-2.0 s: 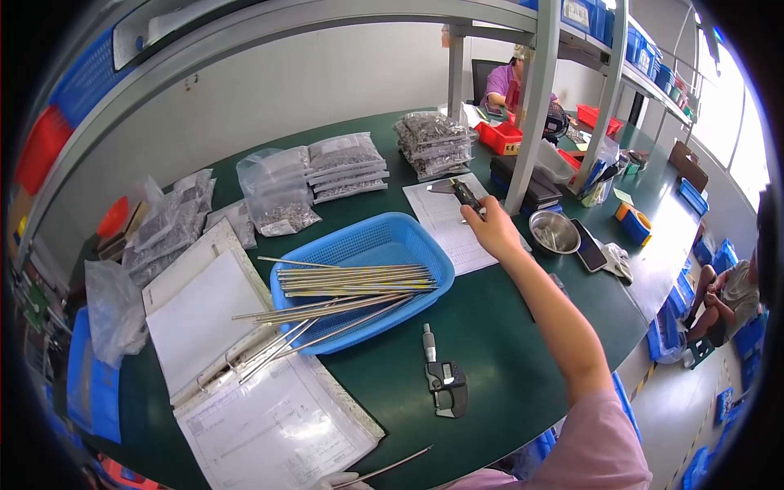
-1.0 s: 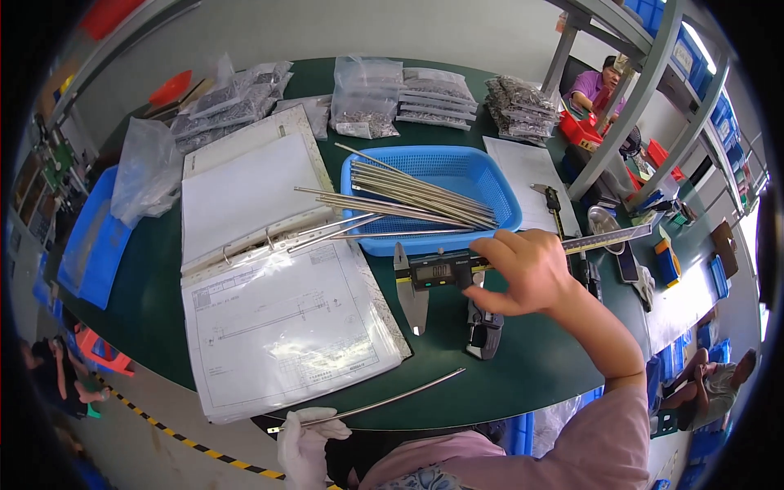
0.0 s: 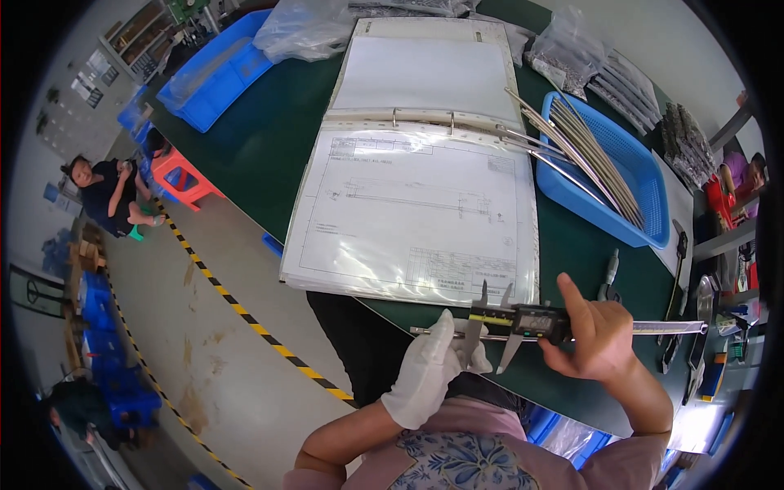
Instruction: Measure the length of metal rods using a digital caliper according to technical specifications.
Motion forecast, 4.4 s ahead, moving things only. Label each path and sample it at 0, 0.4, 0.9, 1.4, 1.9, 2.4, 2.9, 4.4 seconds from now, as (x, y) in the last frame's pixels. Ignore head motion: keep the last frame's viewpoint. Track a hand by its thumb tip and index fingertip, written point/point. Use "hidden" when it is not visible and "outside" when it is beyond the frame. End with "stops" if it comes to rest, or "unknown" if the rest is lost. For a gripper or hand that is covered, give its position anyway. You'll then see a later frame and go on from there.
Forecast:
large digital caliper: (582, 326) (596, 312) (561, 331) (548, 330) (564, 287) (561, 262) (556, 275) (524, 310)
thin metal rod: (496, 338) (482, 328) (482, 329) (465, 326) (462, 315) (452, 335) (440, 328) (423, 348)
left hand: (442, 314)/(477, 331) (426, 300)/(461, 322) (433, 299)/(460, 322) (371, 283)/(400, 295) (392, 295)/(419, 301) (399, 309)/(413, 302) (382, 303)/(396, 294) (314, 305)/(337, 293)
right hand: (555, 335)/(570, 278) (577, 322)/(597, 259) (533, 345)/(542, 284) (598, 352)/(619, 306) (625, 338)/(639, 295) (618, 332)/(635, 306) (621, 334)/(629, 295) (594, 341)/(611, 295)

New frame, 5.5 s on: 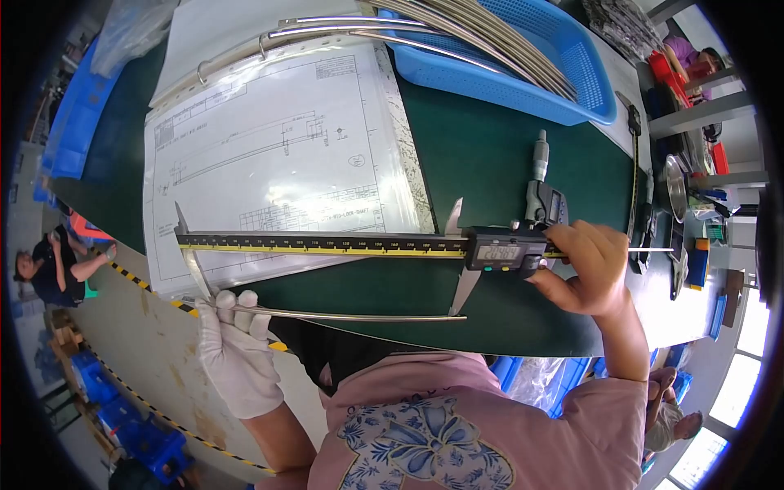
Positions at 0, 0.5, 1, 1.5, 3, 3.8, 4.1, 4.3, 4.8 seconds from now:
large digital caliper: (416, 246) (415, 248) (413, 248) (414, 247) (413, 247) (413, 247) (415, 246) (410, 247) (377, 252)
thin metal rod: (321, 316) (319, 316) (319, 318) (319, 317) (319, 318) (318, 318) (319, 317) (317, 320) (302, 325)
left hand: (199, 308)/(219, 295) (199, 309)/(218, 295) (200, 310)/(216, 292) (199, 310)/(215, 294) (200, 309)/(211, 293) (198, 310)/(211, 294) (200, 307)/(213, 291) (195, 309)/(209, 287) (193, 325)/(209, 311)
right hand: (529, 272)/(553, 236) (528, 274)/(552, 237) (527, 274)/(553, 238) (527, 274)/(554, 238) (528, 274)/(551, 238) (527, 274)/(549, 238) (526, 276)/(551, 240) (520, 274)/(542, 240) (489, 264)/(503, 231)

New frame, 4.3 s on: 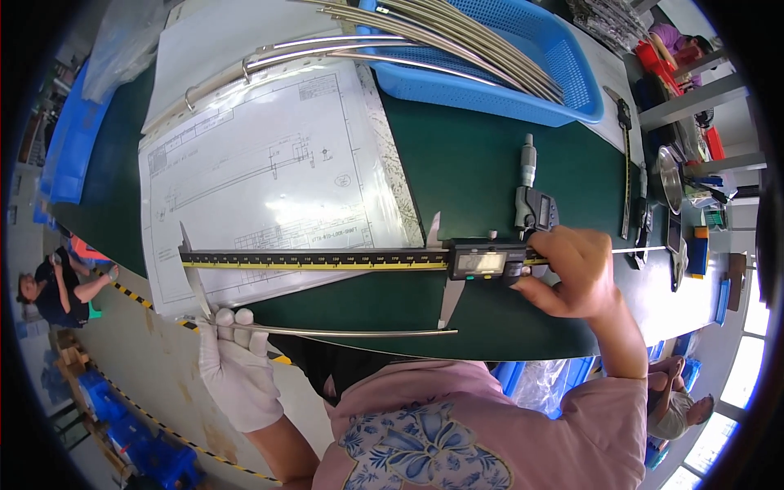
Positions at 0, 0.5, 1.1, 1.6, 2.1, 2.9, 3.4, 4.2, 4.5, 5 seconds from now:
large digital caliper: (404, 258) (373, 265) (365, 260) (365, 261) (365, 263) (354, 264) (355, 260) (366, 255) stops
thin metal rod: (318, 333) (307, 338) (311, 334) (310, 334) (308, 337) (297, 336) (297, 337) (304, 331) stops
left hand: (199, 327)/(212, 305) (198, 342)/(214, 328) (205, 342)/(219, 331) (205, 341)/(222, 331) (205, 346)/(222, 337) (197, 344)/(214, 334) (199, 342)/(217, 332) (204, 340)/(220, 329) (208, 340)/(224, 329) (207, 337)/(225, 334)
right hand: (515, 280)/(535, 244) (483, 271)/(495, 238) (470, 262)/(481, 229) unknown

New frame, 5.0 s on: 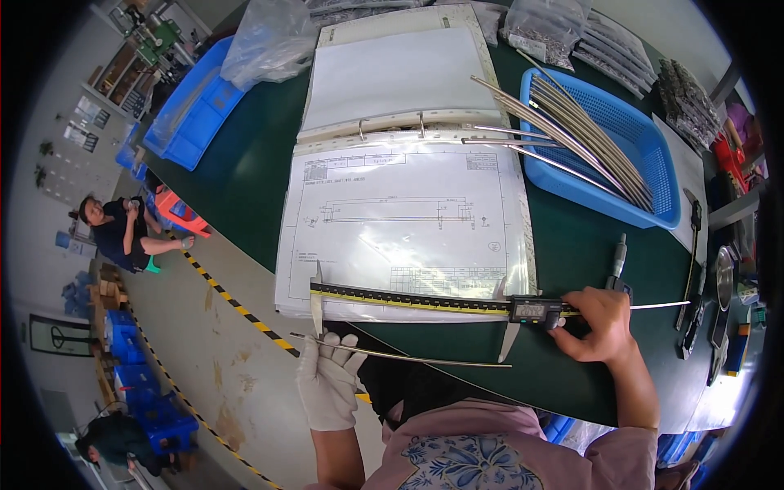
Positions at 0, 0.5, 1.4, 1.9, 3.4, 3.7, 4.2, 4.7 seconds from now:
large digital caliper: (478, 306) (477, 306) (478, 305) (478, 308) (467, 266) stops
thin metal rod: (399, 356) (398, 357) (401, 358) (400, 360) (521, 144) stops
thin metal rod: hidden hidden hidden hidden (548, 123) (548, 123) (549, 117) (555, 56)
left hand: (305, 339)/(325, 341) (304, 339)/(326, 340) (301, 341)/(322, 336) (303, 341)/(324, 343) (448, 117)/(444, 110) (409, 52)/(403, 60) (482, 68)/(473, 77) (516, 4)/(525, 37)
right hand: (556, 327)/(570, 304) (555, 328)/(570, 304) (556, 328)/(570, 302) (557, 329)/(570, 304) (526, 299)/(535, 274) (532, 296)/(546, 281) (533, 294)/(546, 279) (532, 296)/(539, 272)

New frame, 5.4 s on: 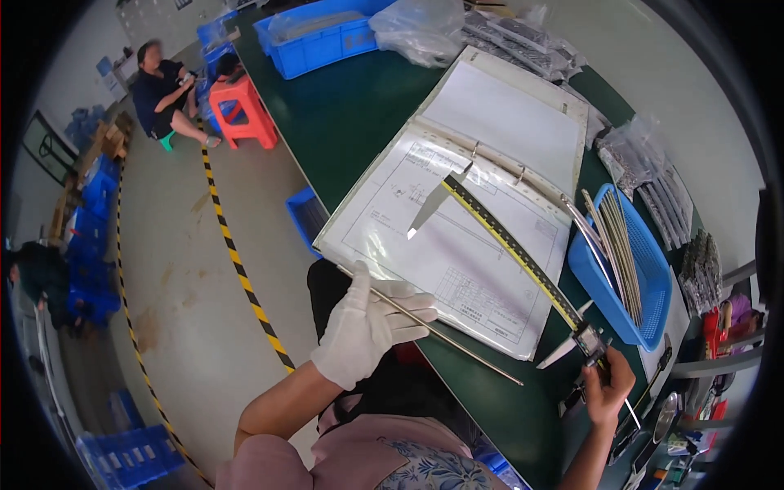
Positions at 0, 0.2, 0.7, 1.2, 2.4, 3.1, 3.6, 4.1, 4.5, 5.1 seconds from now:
large digital caliper: (551, 294) (543, 322) (536, 326) (538, 336) (507, 340) (507, 341) (505, 341) (505, 335) (500, 298) (497, 292)
thin metal rod: (431, 328) (438, 334) (438, 333) (437, 340) (412, 353) (409, 354) (402, 354) (398, 347) (375, 324) (568, 222)
left hand: (351, 264)/(402, 289) (366, 268)/(417, 296) (364, 268)/(410, 287) (369, 271)/(409, 297) (336, 265)/(371, 294) (339, 265)/(370, 293) (333, 267)/(364, 292) (334, 261)/(361, 288) (309, 242)/(332, 270) (577, 158)/(584, 188)
right hand: (586, 366)/(601, 353) (579, 384)/(596, 369) (576, 388)/(592, 371) (575, 392)/(590, 378) (560, 390)/(583, 371) (559, 391)/(582, 376) (552, 390)/(575, 374) (549, 385)/(571, 365) (537, 350)/(549, 335) (524, 342)/(537, 329)

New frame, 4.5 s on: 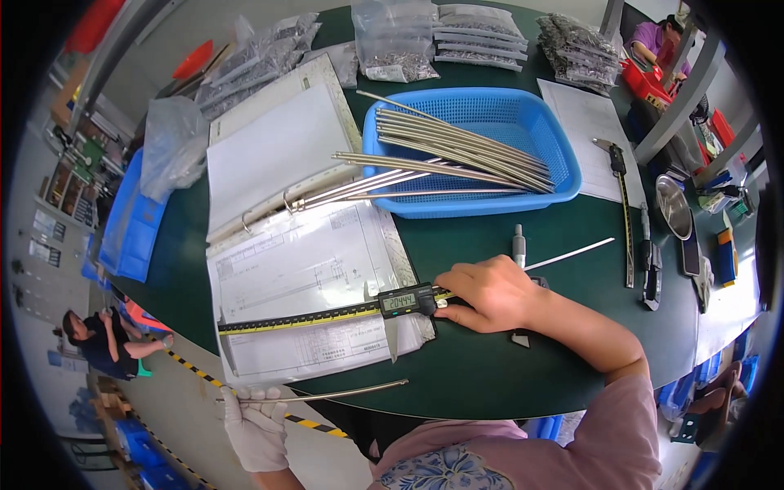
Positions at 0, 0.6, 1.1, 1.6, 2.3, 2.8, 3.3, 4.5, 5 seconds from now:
large digital caliper: (361, 310) (356, 307) (358, 310) (361, 308) (382, 299) (392, 272) (438, 273) (438, 295) (440, 298)
thin metal rod: (312, 397) (340, 201) (401, 201) (401, 201) hidden hidden hidden hidden hidden
thin metal rod: hidden hidden hidden (455, 143) (431, 110) (322, 404) (330, 399) (347, 393) (342, 394)
left hand: (219, 390)/(245, 394) (257, 174)/(296, 179) (357, 102)/(360, 97) (375, 128)/(372, 126) (390, 61)/(425, 90) (265, 397)/(283, 398) (264, 379)/(304, 380) (313, 386)/(315, 363) (313, 388)/(308, 366)
right hand: (443, 315)/(447, 288) (429, 315)/(436, 290) (429, 319)/(442, 295) (432, 317)/(444, 295) (449, 304)/(452, 278) (468, 285)/(471, 257) (522, 302)/(531, 270) (515, 318)/(524, 288) (524, 319)/(516, 286)

